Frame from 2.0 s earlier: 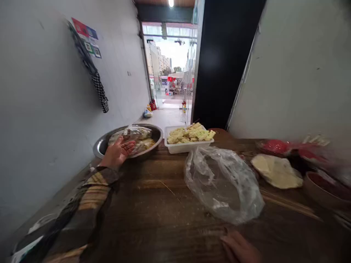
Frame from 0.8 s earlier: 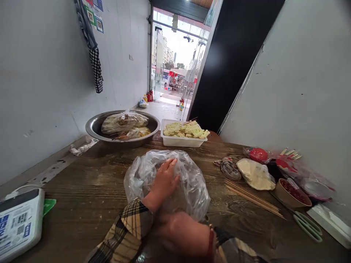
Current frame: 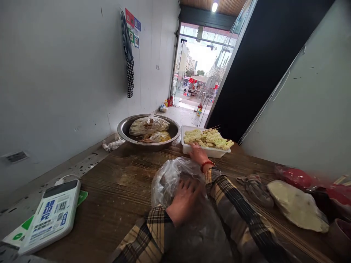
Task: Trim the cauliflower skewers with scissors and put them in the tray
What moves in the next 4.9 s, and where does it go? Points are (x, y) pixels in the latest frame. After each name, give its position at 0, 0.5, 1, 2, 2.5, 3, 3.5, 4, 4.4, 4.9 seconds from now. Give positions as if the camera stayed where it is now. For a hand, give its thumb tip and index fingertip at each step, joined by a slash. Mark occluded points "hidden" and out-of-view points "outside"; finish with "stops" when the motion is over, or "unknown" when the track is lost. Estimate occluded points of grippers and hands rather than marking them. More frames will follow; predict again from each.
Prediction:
clear plastic bag: (181, 191) (179, 196) (176, 205) (183, 230) outside stops
white tray of cauliflower skewers: (206, 142) (215, 156) (236, 179) (243, 189) stops
cauliflower skewer: hidden hidden (265, 170) (270, 193) (219, 233) outside outside outside outside outside
left hand: (201, 205)/(204, 186) (192, 190)/(184, 186) (185, 195)/(180, 195) outside/(223, 247) (190, 236)/(199, 224) (215, 257)/(213, 242) (224, 256)/(218, 250) (218, 246)/(211, 248) (222, 259)/(212, 241) (224, 245)/(214, 229)
right hand: (190, 152)/(189, 145) (223, 179)/(226, 176) (255, 224)/(253, 213) (309, 214)/(296, 208) outside outside outside outside outside outside

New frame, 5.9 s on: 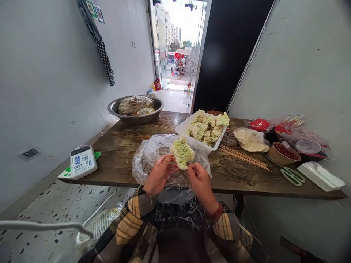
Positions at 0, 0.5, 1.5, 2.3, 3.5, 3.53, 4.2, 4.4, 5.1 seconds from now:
cauliflower skewer: (182, 153) (181, 153) (178, 159) (176, 161) (177, 154) (177, 154) (174, 149) (173, 148) (192, 143)
small cauliflower floret: hidden hidden hidden hidden (127, 129) (128, 129) (134, 129) (134, 135) (174, 123)
left hand: (173, 156)/(173, 157) (170, 155)/(172, 157) (176, 151)/(176, 151) (175, 151)/(174, 153) (133, 133)/(134, 132) (134, 133)/(134, 131) (136, 133)/(133, 128) (137, 135)/(133, 133) (177, 126)/(178, 123)
right hand: (188, 167)/(188, 173) (187, 168)/(186, 172) (185, 174)/(185, 179) (182, 174)/(182, 179) (183, 165)/(183, 170) (182, 164)/(183, 170) (180, 159)/(179, 163) (181, 158)/(180, 162) (197, 157)/(195, 159)

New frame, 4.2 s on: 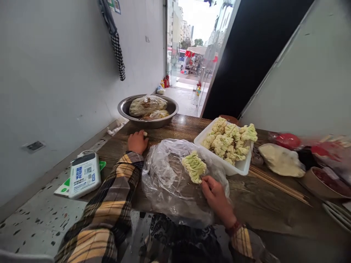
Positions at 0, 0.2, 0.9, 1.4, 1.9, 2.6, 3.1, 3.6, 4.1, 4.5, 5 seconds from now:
cauliflower skewer: (194, 166) (194, 165) (221, 165) (224, 171) (208, 177) (210, 191) (211, 191) (210, 193) (209, 193) (206, 186) (199, 168)
small cauliflower floret: (145, 134) (145, 140) (205, 138) (207, 154) (193, 217) stops
left hand: (148, 138)/(144, 132) (148, 141)/(144, 138) (202, 139)/(201, 135) (204, 155)/(204, 149) (202, 181)/(202, 175) (197, 191)/(205, 182) (196, 190)/(204, 183) (196, 191)/(203, 186) (193, 192)/(201, 186) (192, 184)/(199, 180) (179, 184)/(181, 170)
right hand: (203, 181)/(200, 186) (204, 180)/(201, 185) (229, 186)/(224, 186) (233, 193)/(227, 194) (218, 198)/(214, 201) (229, 198)/(224, 197) (230, 196)/(228, 198) (229, 197)/(230, 204) (228, 200)/(227, 205) (222, 192)/(219, 196) (210, 179)/(207, 183)

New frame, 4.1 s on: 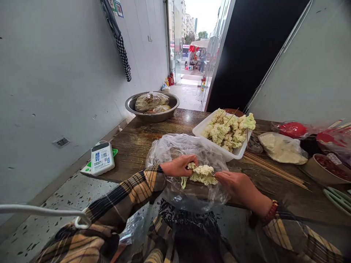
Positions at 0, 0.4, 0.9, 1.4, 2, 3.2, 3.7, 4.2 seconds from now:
cauliflower skewer: (202, 174) (199, 167) (196, 155) (189, 145) (188, 147) (187, 158) (189, 159) (183, 167)
left hand: (189, 172)/(196, 168) (187, 165)/(193, 162) (176, 165)/(178, 155) (178, 155)/(183, 152) (182, 157)/(186, 153) (185, 150)/(182, 149) (189, 151)/(188, 151) (176, 142)/(175, 147)
right hand: (219, 179)/(219, 184) (214, 172)/(212, 176) (206, 164)/(203, 167) (200, 153)/(195, 154) (200, 156)/(196, 153) (191, 172)/(191, 170) (192, 167)/(193, 173) (189, 170)/(192, 178)

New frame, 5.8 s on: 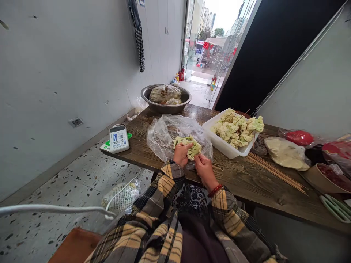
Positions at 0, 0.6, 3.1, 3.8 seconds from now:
cauliflower skewer: (193, 150) (192, 158) (194, 155) (195, 138)
left hand: (195, 143)/(192, 142) (190, 139)/(186, 140) (196, 140)/(189, 141) (188, 138)/(184, 134)
right hand: (194, 155)/(193, 162) (194, 160)/(197, 169) (196, 159)/(196, 166) (197, 146)/(197, 152)

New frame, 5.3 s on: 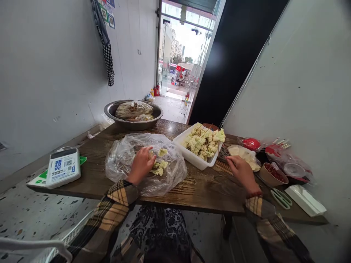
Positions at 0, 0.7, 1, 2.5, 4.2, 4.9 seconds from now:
cauliflower skewer: hidden (197, 132) (202, 133) (170, 163) (164, 162) (163, 164)
left hand: (155, 156)/(154, 149) (155, 158)/(154, 152) (154, 157)/(151, 150) (142, 158)/(153, 159) (148, 153)/(156, 154) (158, 157)/(160, 156)
right hand: (228, 160)/(223, 159) (206, 137)/(206, 140) (218, 137)/(216, 139) (188, 174)/(184, 174) (171, 174)/(171, 181) (169, 176)/(169, 182)

